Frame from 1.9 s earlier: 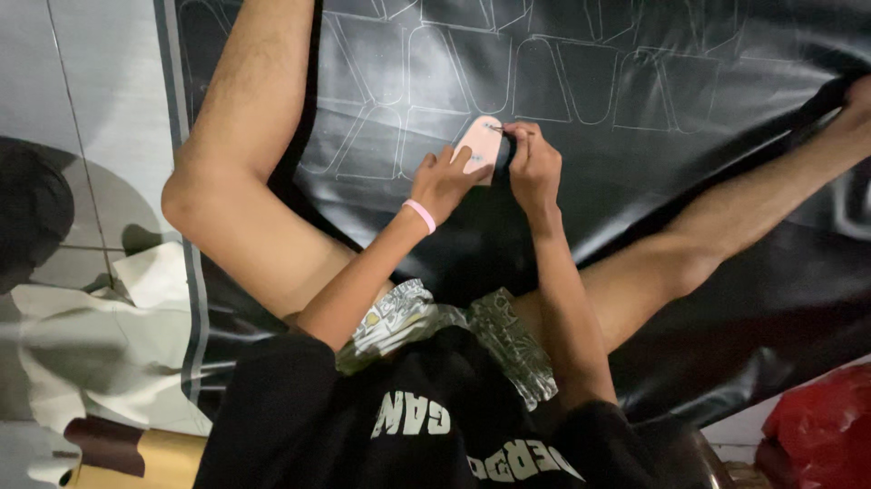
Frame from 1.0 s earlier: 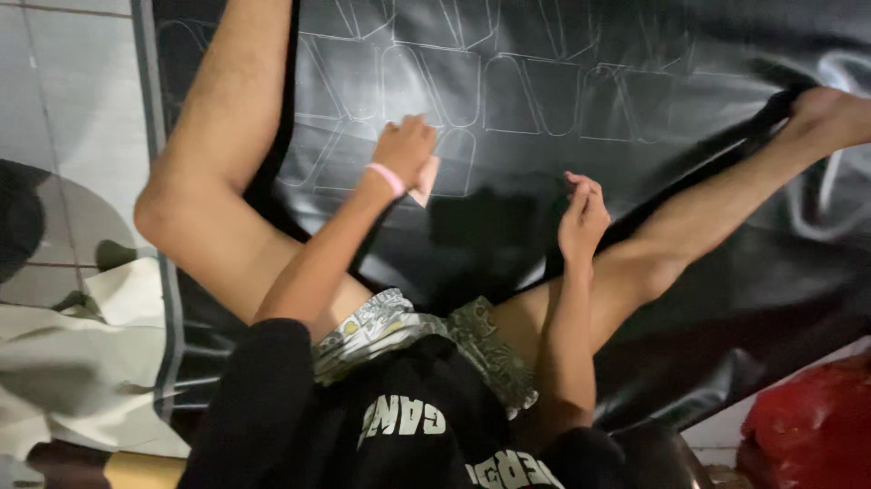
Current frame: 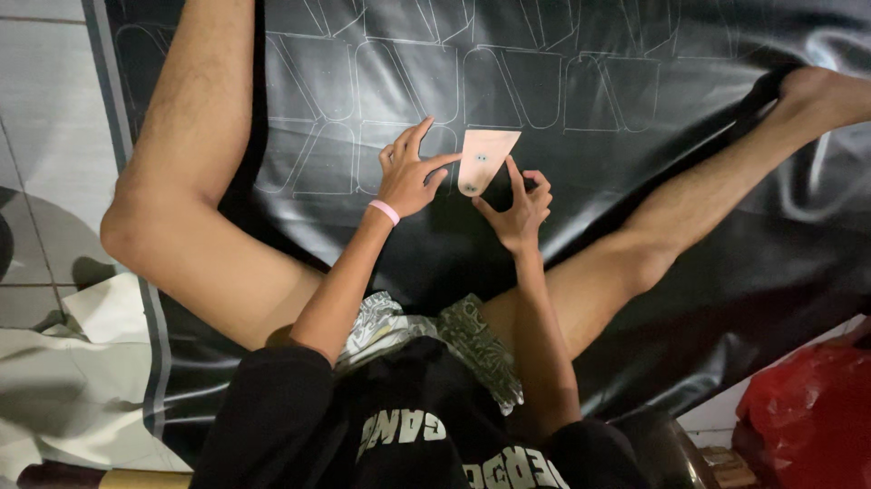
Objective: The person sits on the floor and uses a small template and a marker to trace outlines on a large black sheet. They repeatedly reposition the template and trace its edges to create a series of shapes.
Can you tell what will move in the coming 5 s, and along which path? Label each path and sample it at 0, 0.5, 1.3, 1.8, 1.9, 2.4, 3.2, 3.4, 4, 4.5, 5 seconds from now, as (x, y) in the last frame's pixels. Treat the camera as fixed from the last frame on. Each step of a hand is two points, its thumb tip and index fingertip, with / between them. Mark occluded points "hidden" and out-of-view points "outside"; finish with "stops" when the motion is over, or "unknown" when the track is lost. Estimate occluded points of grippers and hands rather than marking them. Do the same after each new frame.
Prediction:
pink tapered template: (485, 158) (484, 151) (487, 149) (485, 147) (484, 150) (485, 148) (483, 151) (481, 151) (482, 150) (479, 151) (445, 142)
thin marking pen: hidden hidden hidden hidden hidden hidden hidden (467, 196) (479, 183) (484, 153) hidden
left hand: (443, 176)/(459, 160) (444, 173)/(458, 158) (466, 173)/(472, 126) (460, 173)/(468, 139) (466, 170)/(470, 154) (503, 192)/(503, 172) (462, 172)/(481, 157) (463, 173)/(480, 155) (462, 173)/(473, 148) (461, 171)/(470, 140) (444, 141)/(427, 132)
right hand: (475, 203)/(510, 160) (475, 197)/(508, 156) (478, 191)/(508, 159) (480, 190)/(508, 158) (495, 178)/(520, 153) (474, 171)/(467, 164) (514, 182)/(500, 170) (487, 217)/(472, 203) (499, 192)/(485, 186) (501, 153)/(490, 152) (575, 157)/(560, 157)

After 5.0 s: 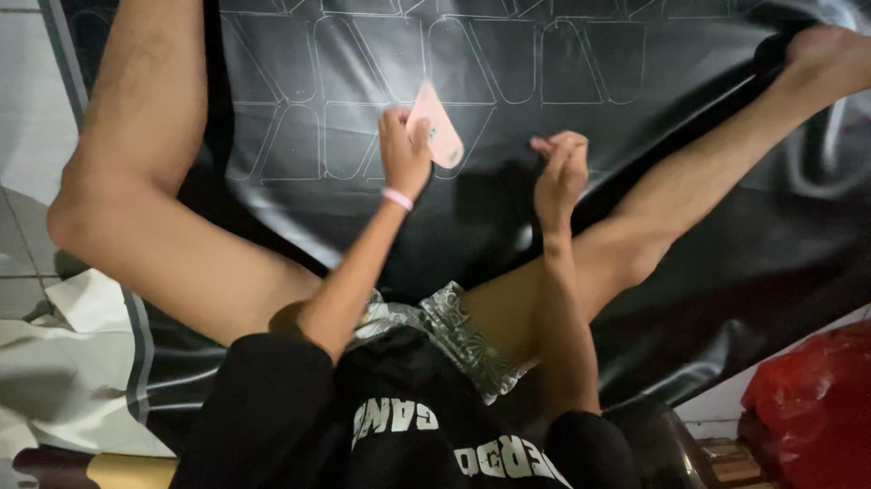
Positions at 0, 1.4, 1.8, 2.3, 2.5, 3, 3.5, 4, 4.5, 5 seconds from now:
pink tapered template: (433, 128) (504, 146) (503, 144) (499, 140) (499, 135) (489, 139) (502, 141) stops
thin marking pen: hidden hidden hidden hidden hidden hidden hidden (530, 171) (515, 137) (527, 104)
left hand: (431, 127)/(414, 117) (477, 169)/(488, 140) (477, 177)/(489, 141) (503, 168)/(514, 143) (513, 188)/(518, 164) (482, 173)/(515, 156) (496, 161)/(503, 159) (477, 164)/(491, 160) (472, 155)/(483, 159) (476, 155)/(485, 158)
right hand: (564, 141)/(549, 141) (485, 180)/(529, 140) (485, 180)/(527, 141) (552, 132)/(560, 120) (490, 170)/(480, 152) (517, 137)/(509, 131) (542, 185)/(529, 171) (549, 180)/(530, 168) (536, 144)/(524, 139) (543, 101)/(532, 102)

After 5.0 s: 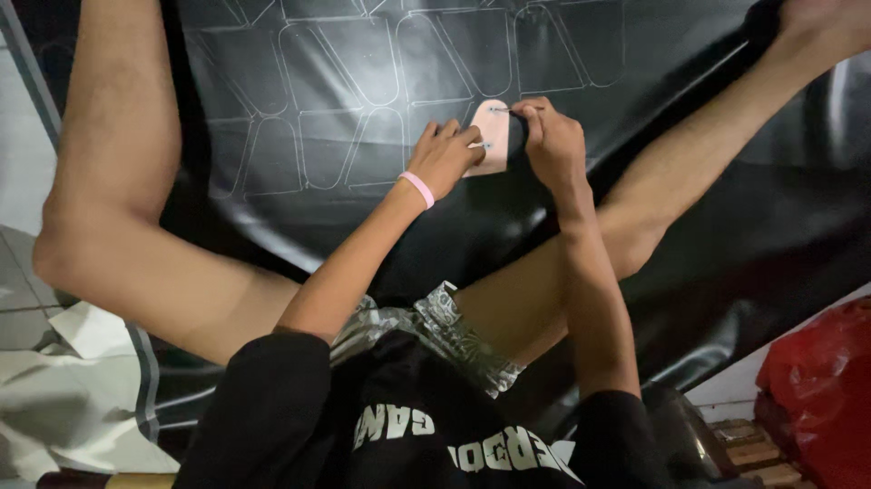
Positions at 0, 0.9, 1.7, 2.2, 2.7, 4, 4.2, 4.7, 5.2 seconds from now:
pink tapered template: (487, 140) (436, 109) (513, 109) (512, 105) (510, 108) (519, 113) stops
thin marking pen: (514, 110) hidden hidden hidden hidden (578, 79) (574, 82) (507, 162) (524, 150)
left hand: (464, 161)/(474, 164) (438, 100)/(409, 99) (470, 128)/(483, 116) (470, 126)/(484, 112) (487, 136)/(489, 113) (524, 135)/(525, 130) (510, 137)/(524, 124) (494, 138)/(518, 123) (497, 142)/(509, 105)
right hand: (530, 106)/(519, 107) (589, 82)/(579, 87) (496, 161)/(541, 108) (504, 151)/(537, 110) (520, 140)/(548, 108) (596, 76)/(587, 77) (589, 97)/(576, 90) (528, 178)/(512, 162) (545, 157)/(532, 151)

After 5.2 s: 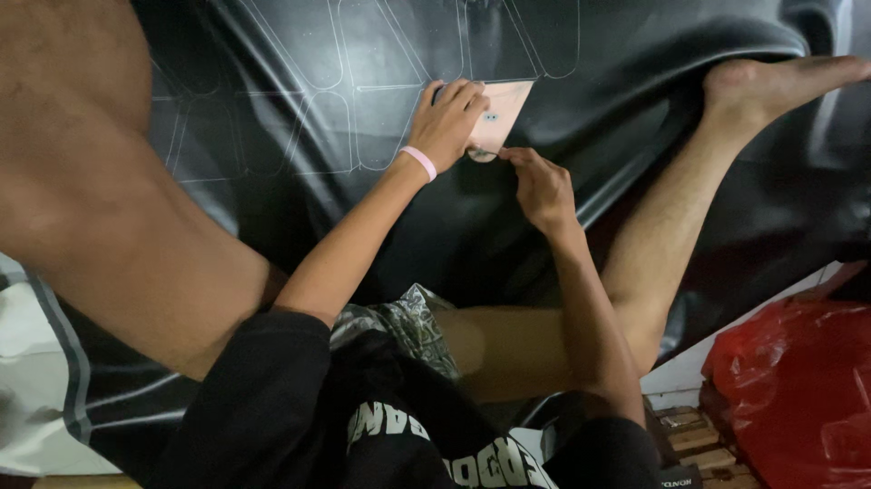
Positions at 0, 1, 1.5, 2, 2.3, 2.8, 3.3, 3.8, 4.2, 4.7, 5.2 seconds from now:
pink tapered template: (495, 115) (480, 110) (513, 116) (517, 116) (520, 114) (519, 112) (520, 111) (513, 103) (520, 107) stops
thin marking pen: (498, 153) (537, 117) hidden hidden hidden hidden hidden hidden (495, 145) (560, 106) (518, 151)
left hand: (471, 145)/(483, 108) (468, 138)/(457, 91) (499, 165)/(490, 154) (481, 118)/(501, 106) (480, 116)/(502, 103) (486, 134)/(500, 102) (492, 135)/(502, 99) (517, 155)/(526, 130) (523, 163)/(534, 140) (528, 139)/(537, 117) (498, 130)/(523, 114)
right hand: (519, 161)/(506, 155) (565, 115)/(546, 116) (518, 159)/(550, 122) (512, 152)/(549, 112) (518, 144)/(552, 106) (522, 140)/(548, 104) (522, 138)/(550, 103) (542, 110)/(539, 98) (518, 143)/(503, 137) (580, 128)/(566, 115) (536, 162)/(522, 147)

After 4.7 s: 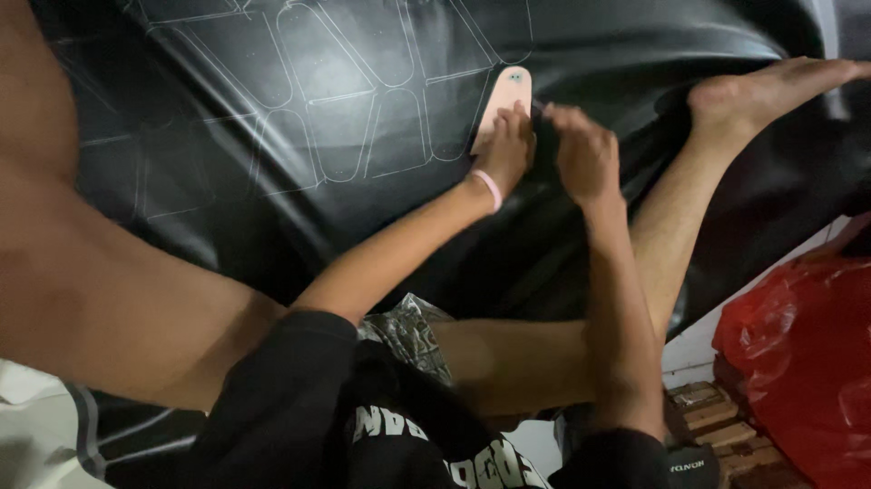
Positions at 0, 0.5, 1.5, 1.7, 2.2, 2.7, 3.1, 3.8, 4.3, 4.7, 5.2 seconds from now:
pink tapered template: (505, 109) (513, 106) (517, 103) (514, 102) (510, 107) (556, 109) (560, 88) stops
thin marking pen: (543, 107) (505, 154) (534, 109) (556, 79) (537, 74) (633, 182) hidden hidden hidden hidden hidden
left hand: (515, 141)/(522, 118) (484, 135)/(507, 117) (487, 135)/(490, 133) (485, 135)/(491, 130) (490, 125)/(528, 110) (527, 99)/(536, 87) (470, 198)/(475, 175) (270, 106)/(256, 100) (313, 221)/(291, 190) (224, 339)/(190, 331) (201, 306)/(169, 312)
right hand: (565, 127)/(550, 115) (524, 165)/(508, 151) (555, 107)/(539, 109) (573, 84)/(555, 80) (571, 73)/(552, 68) (667, 208)/(651, 190) (625, 199)/(606, 193) (469, 175)/(492, 159) (469, 154)/(491, 135) (455, 147)/(473, 123) (474, 135)/(508, 102)

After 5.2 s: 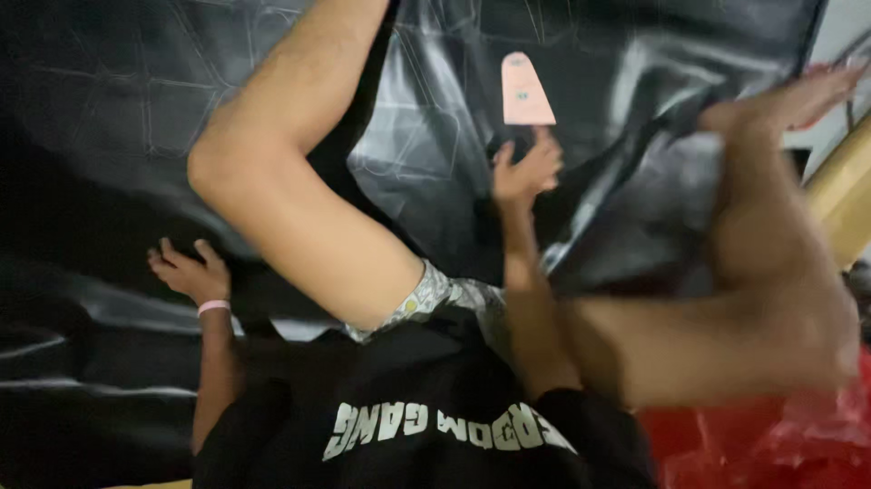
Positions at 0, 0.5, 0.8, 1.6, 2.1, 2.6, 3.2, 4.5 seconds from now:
pink tapered template: (525, 92) (525, 92) (492, 94) (497, 76) (495, 75) (494, 73) (494, 77) (496, 86)
left hand: (193, 242)/(157, 239) (128, 161)/(111, 151) (320, 107)/(321, 101) (455, 108)/(470, 88) (453, 104)/(471, 86) (452, 105)/(471, 86) (467, 108)/(469, 85) (492, 131)/(505, 113)
right hand: (502, 142)/(536, 122) (502, 148)/(533, 110) (508, 151)/(532, 110) (505, 138)/(524, 108) (503, 136)/(522, 107) (502, 130)/(523, 104) (502, 132)/(521, 105) (502, 117)/(492, 108)

